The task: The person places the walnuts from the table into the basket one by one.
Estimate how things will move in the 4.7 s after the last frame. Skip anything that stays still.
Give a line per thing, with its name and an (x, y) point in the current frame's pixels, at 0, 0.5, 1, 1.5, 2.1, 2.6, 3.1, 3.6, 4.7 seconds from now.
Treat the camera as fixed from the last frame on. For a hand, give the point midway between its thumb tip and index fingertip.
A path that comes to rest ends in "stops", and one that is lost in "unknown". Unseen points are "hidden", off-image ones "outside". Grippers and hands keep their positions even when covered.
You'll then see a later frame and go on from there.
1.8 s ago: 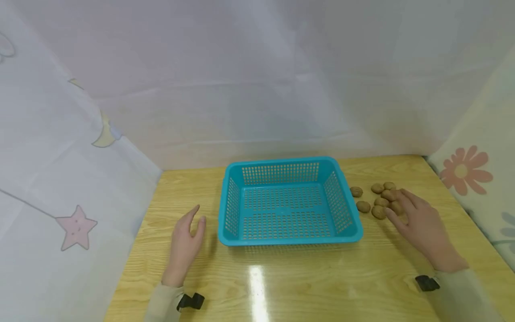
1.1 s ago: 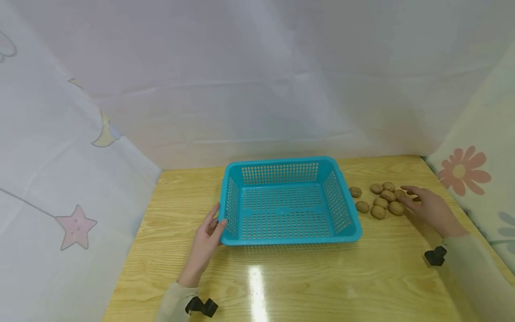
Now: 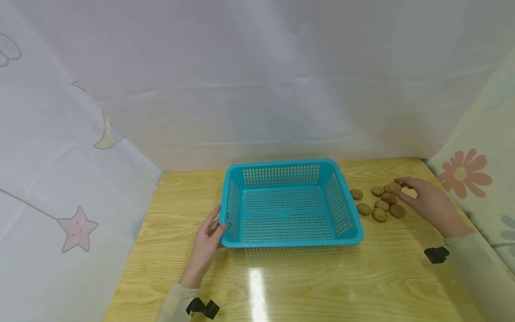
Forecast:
brown walnut: (395, 188) (353, 175) (306, 174) (270, 186) (263, 197) stops
right hand: (401, 188) (359, 177) (310, 175) (274, 188) (266, 198) (270, 195) (285, 190) (315, 187) (398, 200)

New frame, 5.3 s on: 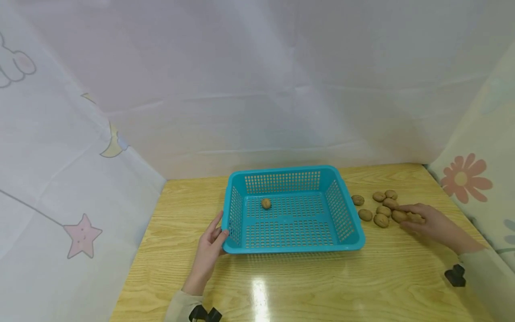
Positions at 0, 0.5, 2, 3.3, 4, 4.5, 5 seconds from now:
brown walnut: (399, 216) (399, 216) (346, 186) (279, 195) (281, 202) (284, 197) (284, 197)
right hand: (405, 217) (405, 218) (352, 188) (282, 198) (283, 201) (297, 192) (330, 182)

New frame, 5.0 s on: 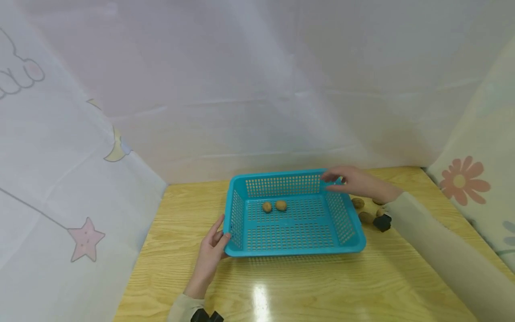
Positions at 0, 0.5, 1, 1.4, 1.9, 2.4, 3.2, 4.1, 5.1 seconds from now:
brown walnut: (390, 197) (390, 197) (390, 197) (390, 197) (390, 197) (390, 197) (384, 192) (349, 184) (285, 191)
right hand: (330, 185) (365, 189) (389, 192) (395, 193) (398, 194) (396, 196) (390, 191) (356, 185) (289, 194)

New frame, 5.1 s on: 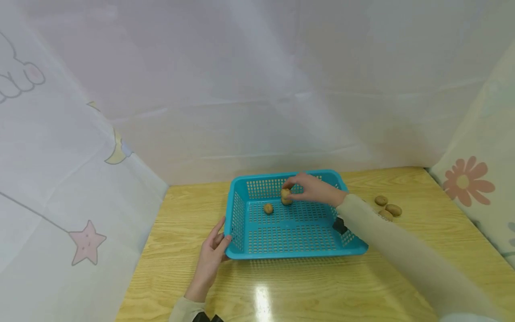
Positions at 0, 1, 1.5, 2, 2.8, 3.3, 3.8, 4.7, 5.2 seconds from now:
brown walnut: (286, 192) (284, 214) stops
right hand: (290, 195) (286, 210) (298, 195) (324, 186) (383, 197) (398, 207) stops

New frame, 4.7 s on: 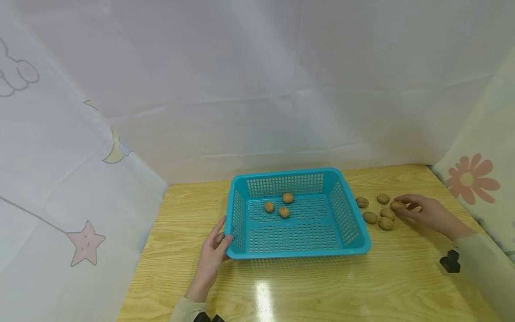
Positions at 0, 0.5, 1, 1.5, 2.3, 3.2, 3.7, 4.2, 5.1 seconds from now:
brown walnut: (398, 207) (395, 203) (384, 199) (367, 191) (322, 180) (293, 193) (296, 206) stops
right hand: (402, 206) (401, 204) (391, 201) (373, 193) (327, 182) (297, 196) (298, 207) (302, 202) (352, 187)

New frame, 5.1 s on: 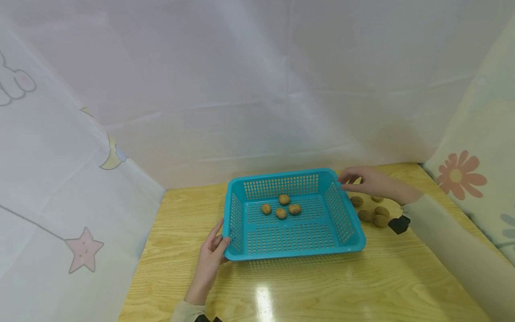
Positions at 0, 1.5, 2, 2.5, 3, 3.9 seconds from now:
brown walnut: (381, 211) (381, 210) (381, 211) (378, 206) (367, 201) (326, 190)
right hand: (347, 186) (386, 210) (385, 211) (383, 206) (372, 201) (331, 191)

